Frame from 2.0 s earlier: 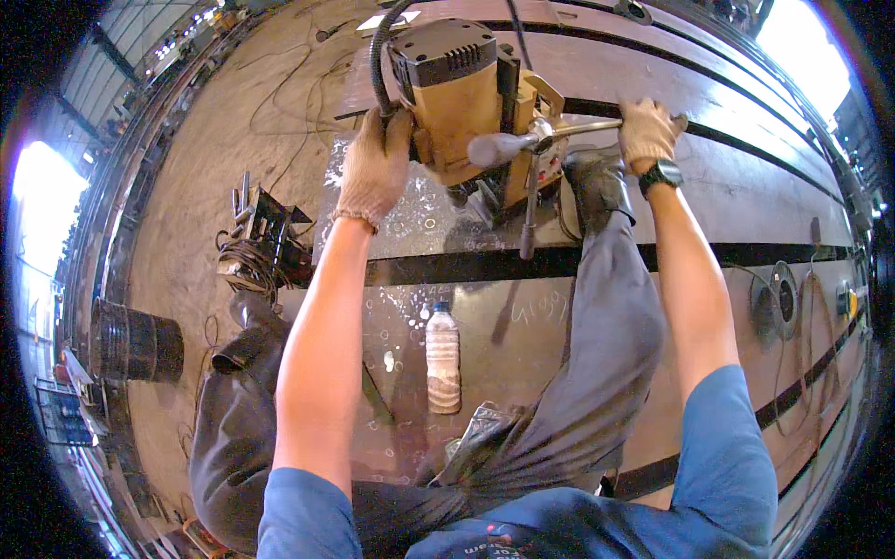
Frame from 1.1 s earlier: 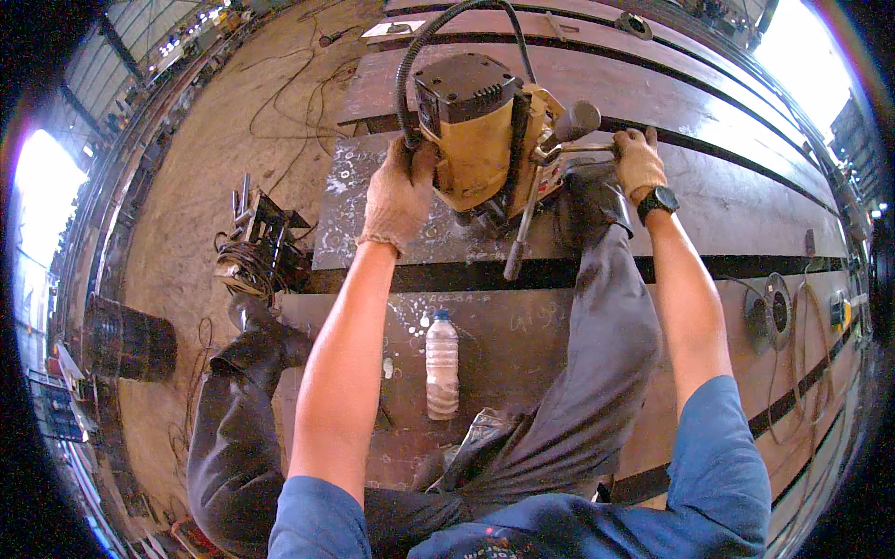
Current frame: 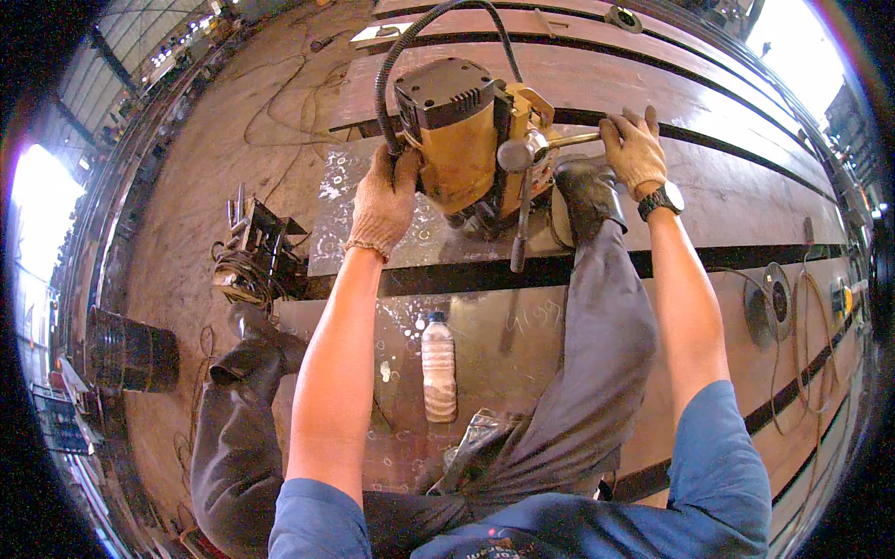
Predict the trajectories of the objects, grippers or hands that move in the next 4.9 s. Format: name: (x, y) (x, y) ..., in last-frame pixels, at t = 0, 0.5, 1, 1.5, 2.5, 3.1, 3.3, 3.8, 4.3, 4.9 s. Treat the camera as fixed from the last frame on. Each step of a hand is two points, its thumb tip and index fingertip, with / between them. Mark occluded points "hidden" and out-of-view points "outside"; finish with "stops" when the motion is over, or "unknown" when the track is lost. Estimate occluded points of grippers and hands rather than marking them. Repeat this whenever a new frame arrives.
right hand: (603, 129)/(615, 110) (596, 114)/(618, 143) (578, 114)/(551, 127) (572, 114)/(556, 134) (577, 123)/(556, 138) (575, 118)/(562, 134) (575, 118)/(557, 138) (577, 118)/(550, 144) (579, 116)/(552, 135) (592, 128)/(607, 129)

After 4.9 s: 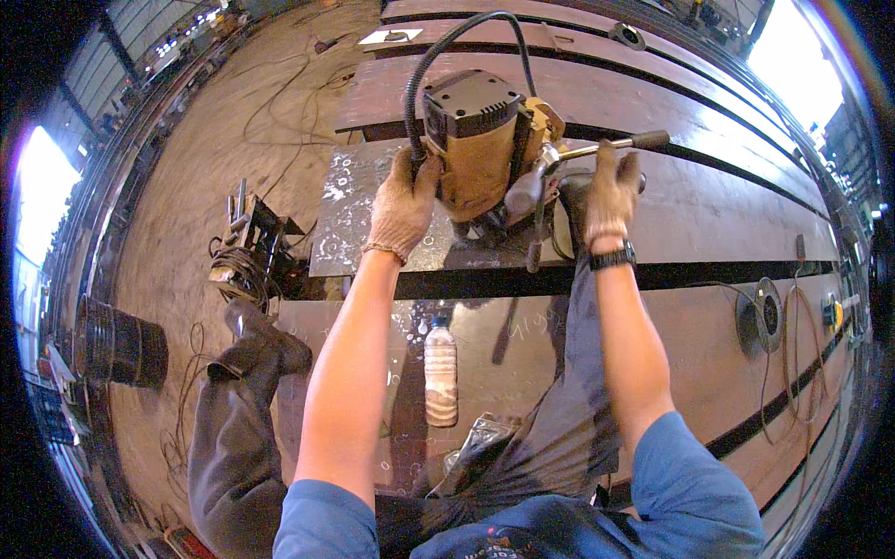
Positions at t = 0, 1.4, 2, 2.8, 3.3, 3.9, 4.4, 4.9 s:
yellow magnetic drill press: (487, 158) (475, 137) (530, 149) (507, 140) (494, 135) (503, 139) (489, 137) (490, 136)
left hand: (430, 160)/(419, 153) (454, 368)/(424, 344) (541, 68)/(520, 67) (555, 214)/(509, 200) (546, 208)/(497, 186) (566, 213)/(514, 197) (547, 207)/(497, 191) (552, 211)/(506, 198)
right hand: (597, 143)/(609, 144) (428, 244)/(439, 199) (432, 244)/(448, 224) (421, 229)/(413, 211) (421, 240)/(407, 226) (433, 240)/(420, 224) (412, 243)/(404, 226) (416, 235)/(408, 219)

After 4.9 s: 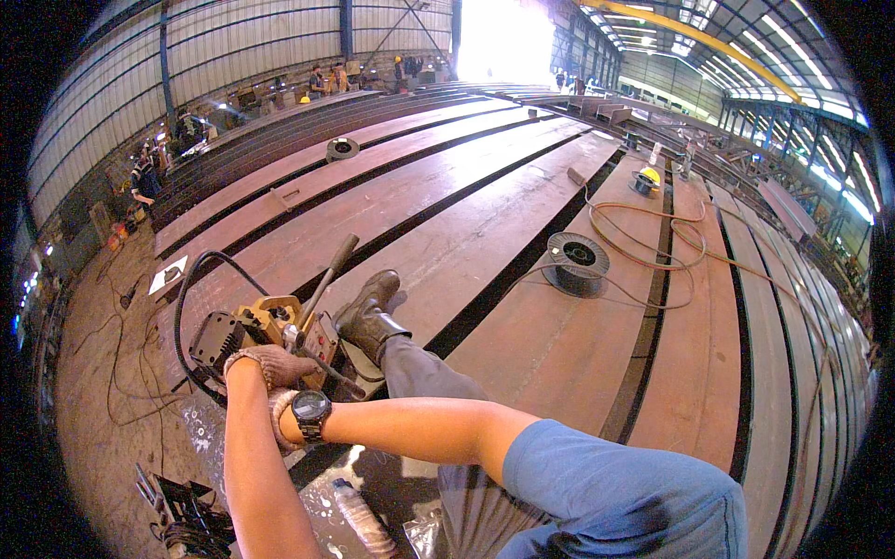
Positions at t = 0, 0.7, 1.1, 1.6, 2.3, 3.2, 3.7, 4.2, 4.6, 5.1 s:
yellow magnetic drill press: (260, 340) (264, 336) (260, 339) (264, 336) (264, 333) (263, 335) (257, 338) (294, 335) (265, 354) (251, 342)
flat green strip: outside outside outside outside outside outside outside outside outside (311, 555)
left hand: (319, 368)/(292, 378) (320, 367)/(293, 379) (319, 370)/(289, 379) (322, 368)/(293, 378) (325, 369)/(304, 377) (326, 371)/(303, 376) (332, 367)/(299, 375) (255, 324)/(247, 327) (270, 530)/(258, 543) outside
right hand: (270, 437)/(258, 429) (275, 442)/(266, 439) (265, 451)/(252, 440) (269, 447)/(255, 437) (269, 450)/(255, 439) (277, 454)/(267, 439) (277, 458)/(265, 439) (260, 435)/(253, 424) (298, 241)/(289, 221) (356, 363)/(341, 331)

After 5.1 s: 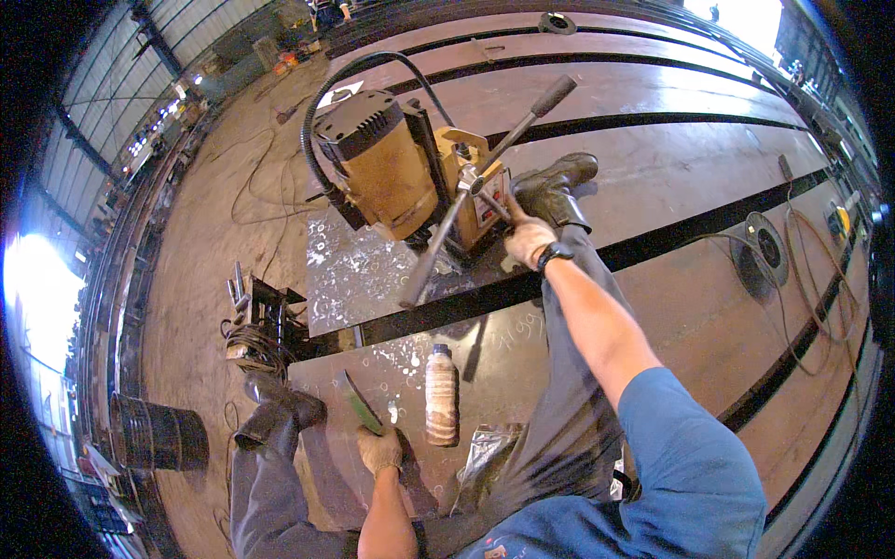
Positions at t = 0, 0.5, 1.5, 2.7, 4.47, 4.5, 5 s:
yellow magnetic drill press: (408, 175) (421, 170) (413, 179) (533, 144) (460, 164) (457, 167) (448, 156)
plastic bottle with blue cap: (442, 397) (442, 397) (442, 397) (442, 397) (442, 397) (442, 397) (454, 382)
flat green strip: (364, 408) (358, 362) (345, 369) (302, 258) (369, 417) (369, 425) (374, 437)
left hand: (386, 425)/(368, 425) (376, 390)/(357, 385) (349, 398)/(336, 387) (309, 281)/(308, 281) (379, 433)/(370, 437) (381, 434)/(370, 439) (474, 402)/(437, 391)
right hand: (516, 234)/(513, 195) (506, 236)/(505, 212) (504, 238)/(501, 213) (542, 239)/(541, 226) (519, 217)/(518, 203) (523, 209)/(525, 197) (562, 207)/(568, 192)

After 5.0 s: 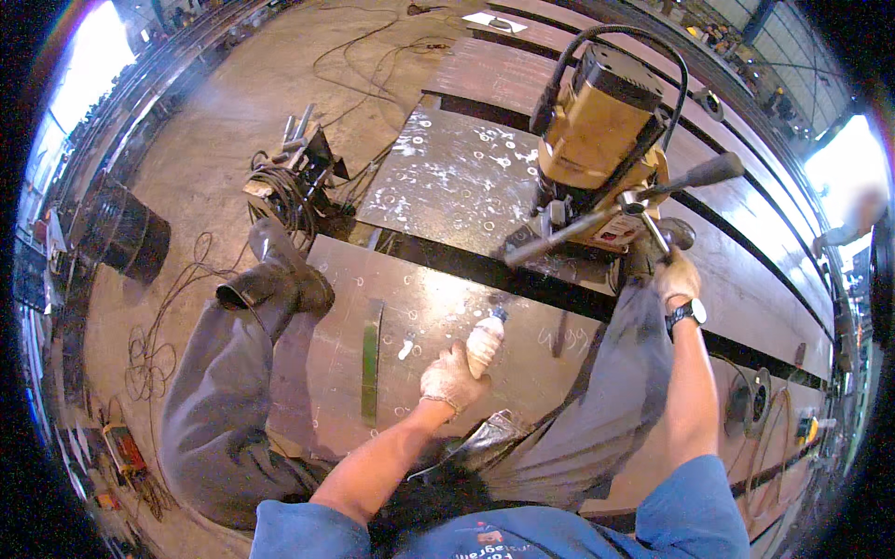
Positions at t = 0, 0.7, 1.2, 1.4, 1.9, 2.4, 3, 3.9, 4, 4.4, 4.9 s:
left hand: (490, 379)/(457, 348) (496, 357)/(466, 341) stops
right hand: (662, 262)/(671, 254) (620, 278)/(626, 278) stops

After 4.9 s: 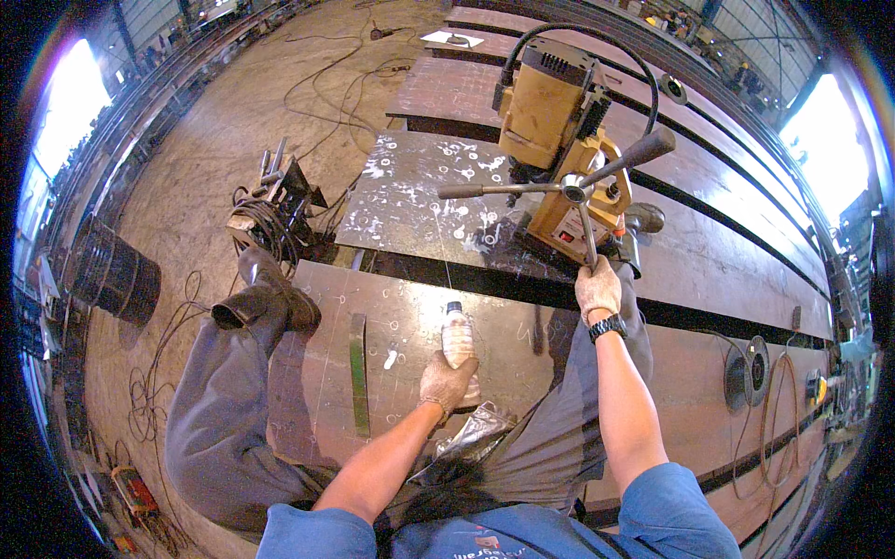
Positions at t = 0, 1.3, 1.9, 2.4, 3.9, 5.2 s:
plastic bottle with blue cap: (459, 351) (459, 353) (429, 342) (430, 342) (451, 337) (450, 334)
left hand: (475, 361)/(449, 362) (474, 362)/(452, 363) (446, 346)/(433, 348) (446, 345)/(430, 350) (466, 355)/(440, 349) (464, 352)/(435, 341)

